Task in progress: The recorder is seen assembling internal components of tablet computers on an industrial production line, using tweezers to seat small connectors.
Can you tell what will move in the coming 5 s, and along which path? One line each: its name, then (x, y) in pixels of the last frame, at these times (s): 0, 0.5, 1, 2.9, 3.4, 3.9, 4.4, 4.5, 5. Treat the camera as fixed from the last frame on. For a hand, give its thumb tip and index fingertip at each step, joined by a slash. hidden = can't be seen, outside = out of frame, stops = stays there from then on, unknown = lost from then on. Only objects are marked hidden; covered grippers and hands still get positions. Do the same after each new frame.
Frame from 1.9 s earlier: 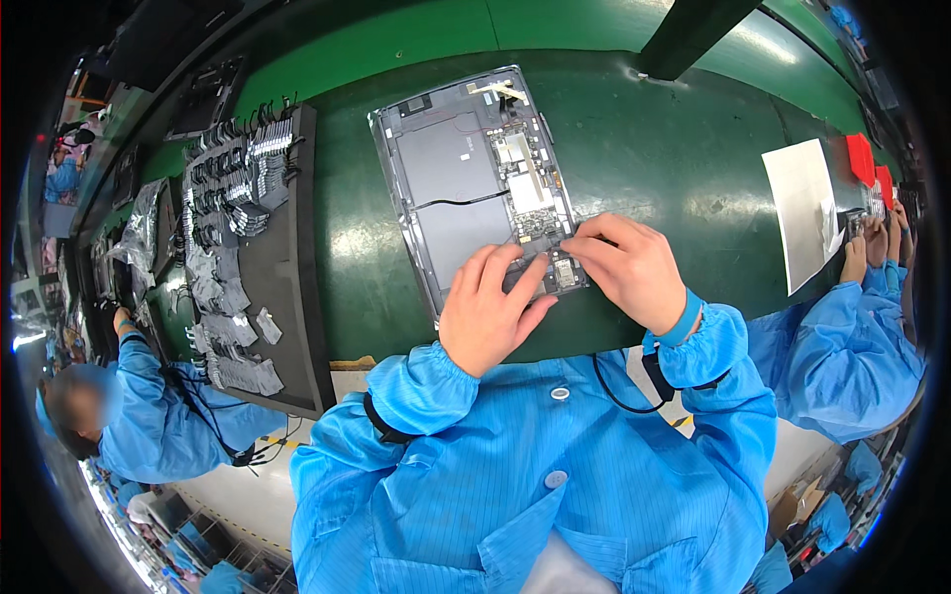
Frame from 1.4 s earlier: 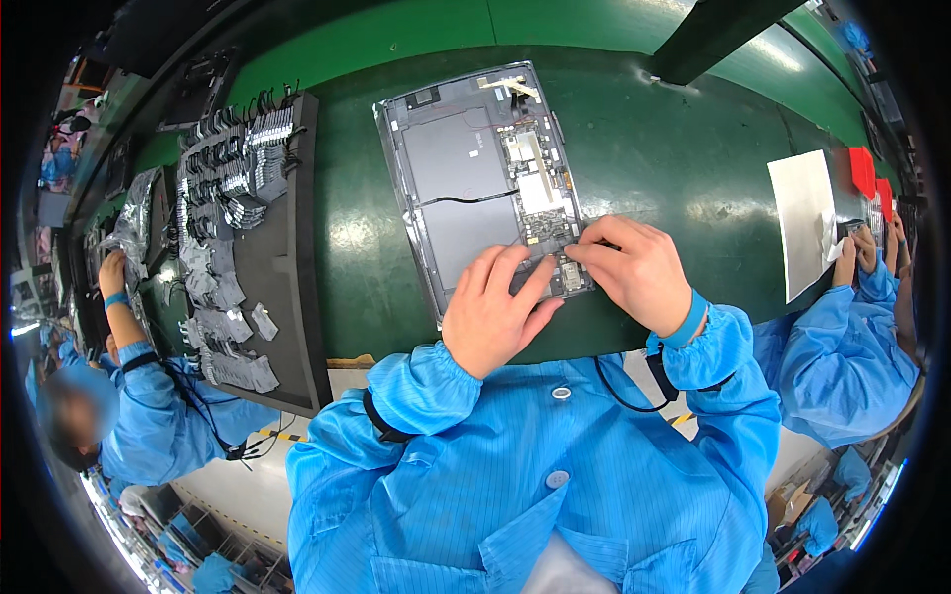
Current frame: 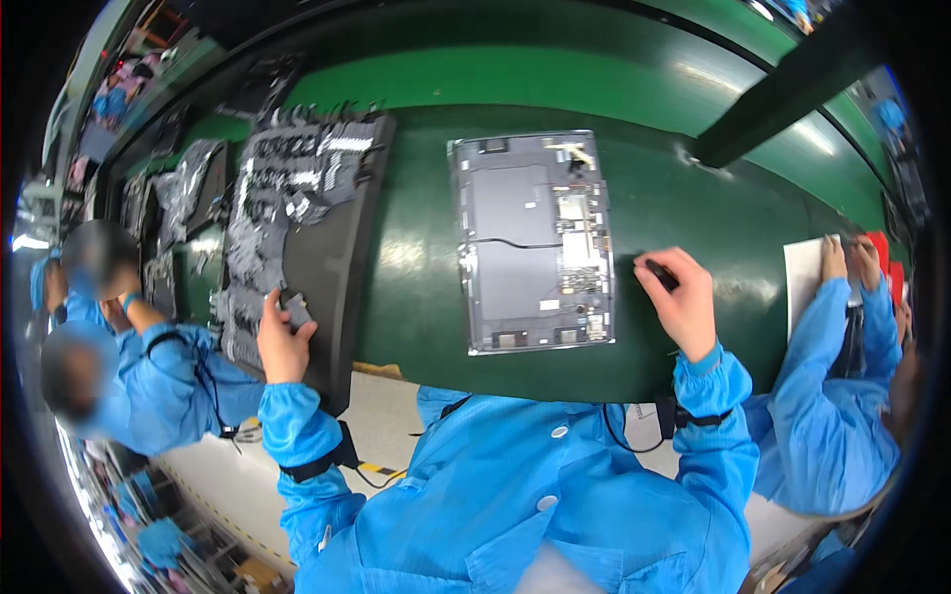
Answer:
black tweezers: (660, 273) (609, 195) (649, 212) (662, 233) (631, 224) (629, 222) (628, 219) (627, 219) (635, 211)
small gray speaker module: (296, 310) (415, 258) (555, 174) (572, 163) stops
left hand: (309, 329)/(277, 292) (413, 270)/(406, 237) (549, 175)/(560, 153) (553, 176)/(552, 166) (556, 239)/(562, 230) (564, 231)/(566, 223) (565, 227)/(569, 219) (564, 227)/(567, 220) (565, 222)/(565, 212)
right hand: (642, 270)/(643, 259) (593, 193)/(606, 188) (621, 213)/(626, 201) (662, 211)/(646, 226) (614, 221)/(612, 213) (613, 217)/(610, 216) (614, 213)/(612, 214) (613, 214)/(613, 213) (618, 206)/(620, 204)

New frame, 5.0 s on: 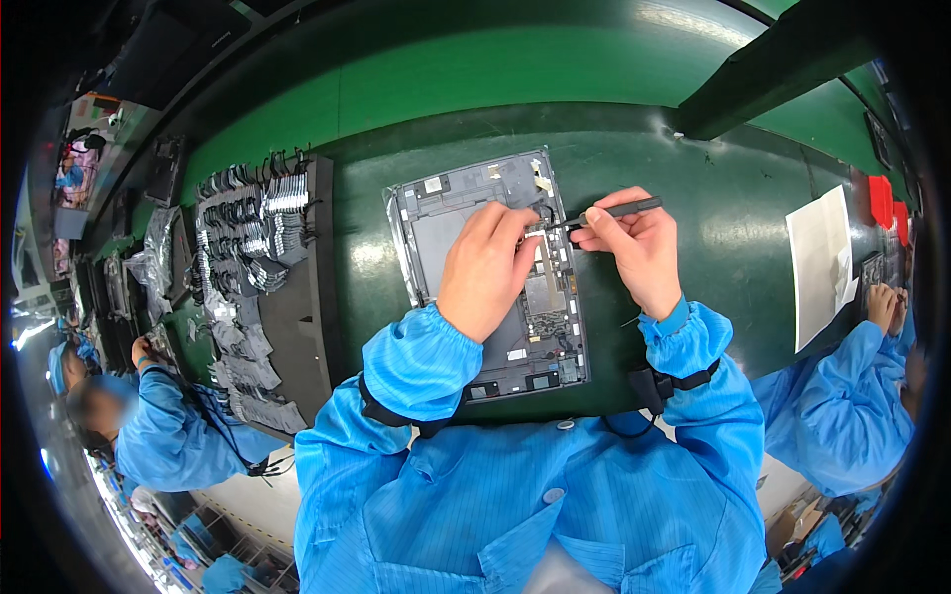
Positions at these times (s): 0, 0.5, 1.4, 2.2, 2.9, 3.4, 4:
left hand: (532, 239)/(531, 228) (534, 242)/(538, 227) (532, 240)/(538, 226) (529, 240)/(551, 223) stops
right hand: (591, 211)/(593, 206) (595, 211)/(600, 204) (591, 209)/(598, 207) (593, 212)/(601, 209) (589, 214)/(597, 211) (612, 225)/(606, 210) (587, 254)/(563, 228)

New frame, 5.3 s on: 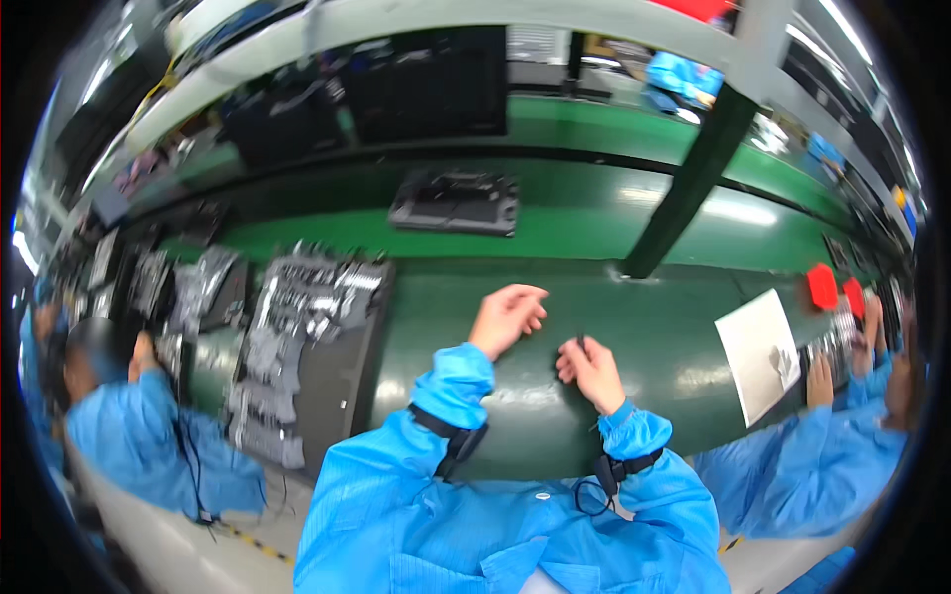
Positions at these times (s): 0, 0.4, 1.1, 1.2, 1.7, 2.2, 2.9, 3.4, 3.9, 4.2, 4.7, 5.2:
black tweezers: (581, 347) (570, 322) hidden hidden hidden hidden (509, 326) (506, 337) (472, 321) (474, 326) (486, 313) (489, 319)
left hand: (528, 288)/(533, 281) (558, 308)/(561, 304) (563, 320)/(556, 311) (541, 362)/(535, 351) (581, 303)/(574, 293) (546, 310)/(543, 307) (493, 315)/(503, 314) (505, 329)/(513, 336) (461, 310)/(476, 316) (470, 311)/(487, 318) (483, 300)/(498, 311) (504, 314)/(499, 312)
right hand: (568, 343)/(561, 353) (557, 325)/(559, 331) (643, 300)/(639, 288) (661, 304)/(657, 291) (632, 310)/(631, 297) (567, 325)/(569, 318) (535, 339)/(533, 339) (527, 359)/(529, 364) (507, 360)/(502, 363) (516, 390)/(504, 358) (516, 406)/(507, 385) (525, 394)/(520, 381)

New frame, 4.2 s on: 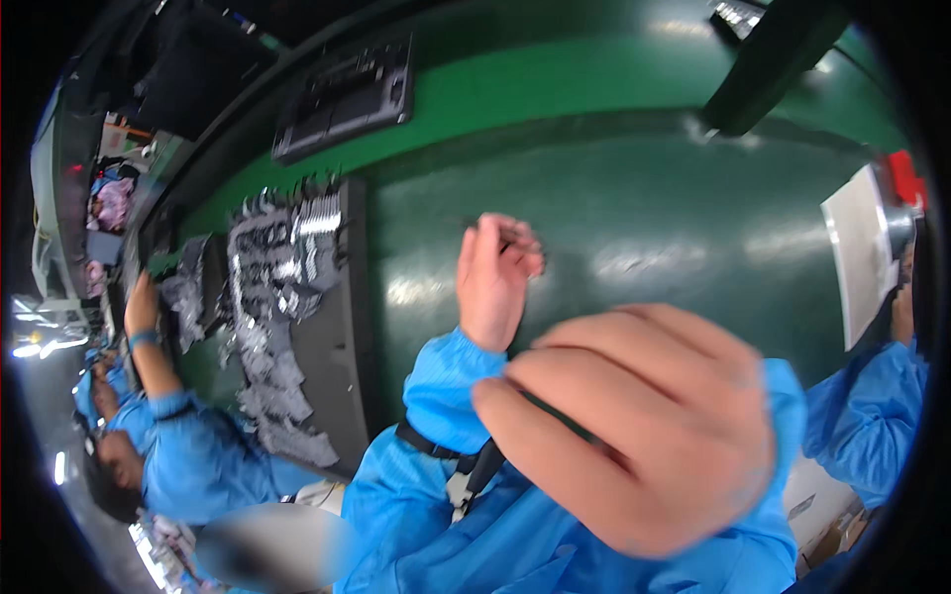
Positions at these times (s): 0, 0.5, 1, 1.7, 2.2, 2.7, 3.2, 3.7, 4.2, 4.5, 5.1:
black tweezers: (499, 235) (511, 216) (520, 220) (514, 213) (506, 211) (476, 216) (440, 199) (571, 199) (711, 303) (716, 345) (715, 339)
open tablet chassis: (743, 27) (743, 27) (743, 27) (743, 27) (743, 27) (743, 27) (743, 27) (743, 27) (743, 27) (713, 36) (697, 14)
left hand: (489, 213)/(517, 218) (501, 198)/(531, 208) (541, 212)/(534, 206) (526, 208)/(535, 200) (514, 205)/(524, 196) (475, 209)/(487, 198) (501, 240)/(505, 218) (562, 250)/(564, 236) (630, 63)/(631, 69) (672, 49)/(650, 58) (659, 4)/(648, 12)
right hand: (557, 436)/(524, 387) (555, 469)/(536, 433) (579, 413)/(569, 391) (643, 353)/(640, 334) (641, 339)/(639, 325) (636, 327)/(637, 315) (485, 252)/(498, 223) (586, 225)/(591, 209) (715, 324)/(721, 308) (712, 348)/(716, 332) (715, 346)/(718, 329)

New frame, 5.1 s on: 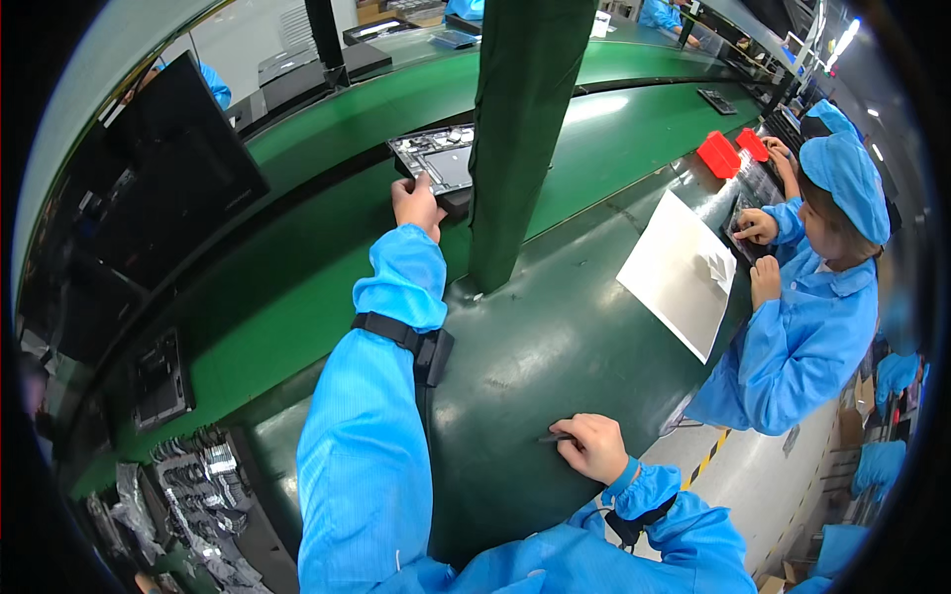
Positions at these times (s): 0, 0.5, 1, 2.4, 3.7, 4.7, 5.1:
black tweezers: (559, 437) (577, 423) (567, 399) (521, 477) (520, 472) (520, 480) (508, 479)
open tablet chassis: (453, 163) (333, 323) (401, 420) (411, 447) stops
left hand: (420, 170)/(414, 179) (232, 273)/(244, 262) (309, 366)/(306, 361) (493, 487)/(486, 483) (491, 487)/(484, 479) (478, 499)/(476, 483) (477, 510)/(486, 482)
right hand: (563, 440)/(557, 429) (569, 422)/(564, 415) (555, 406)/(552, 398) (522, 472)/(499, 471) (518, 472)/(499, 472) stops

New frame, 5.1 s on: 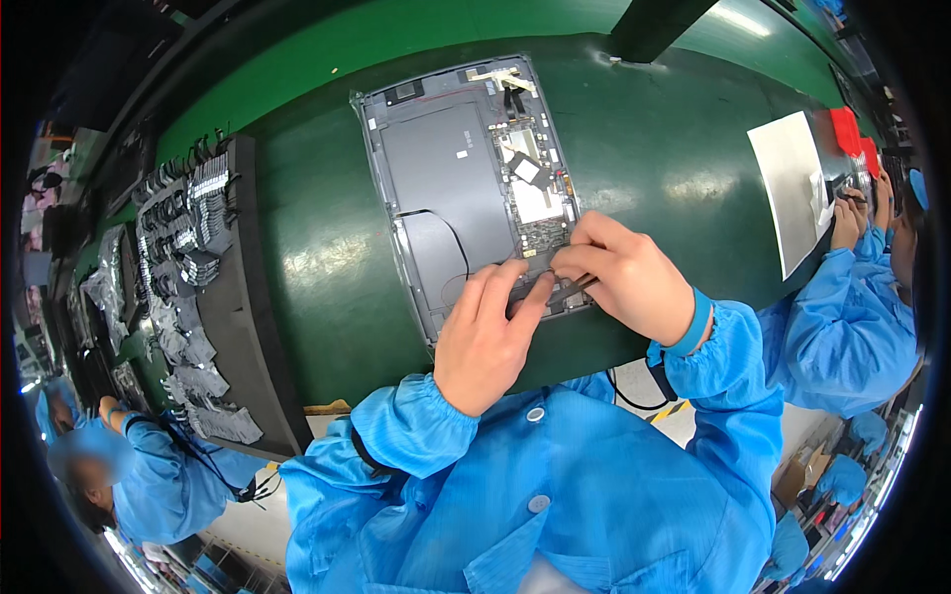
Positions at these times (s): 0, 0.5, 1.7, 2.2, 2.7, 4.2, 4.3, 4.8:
black tweezers: (574, 287) (609, 262) (632, 275) (606, 272) (600, 269) (627, 219) (622, 223) (639, 210)
left hand: (516, 317)/(548, 279) (517, 309)/(552, 274) (498, 318)/(544, 277) (499, 313)/(524, 283) (502, 313)/(525, 280) (245, 396)/(229, 400) (259, 409)/(237, 416) (240, 411)/(235, 421)
right hand: (584, 278)/(567, 267) (588, 264)/(580, 246) (618, 282)/(620, 262) (593, 291)/(571, 271) (593, 288)/(572, 268) (615, 219)/(612, 211) (611, 222)/(606, 214) (620, 209)/(620, 203)

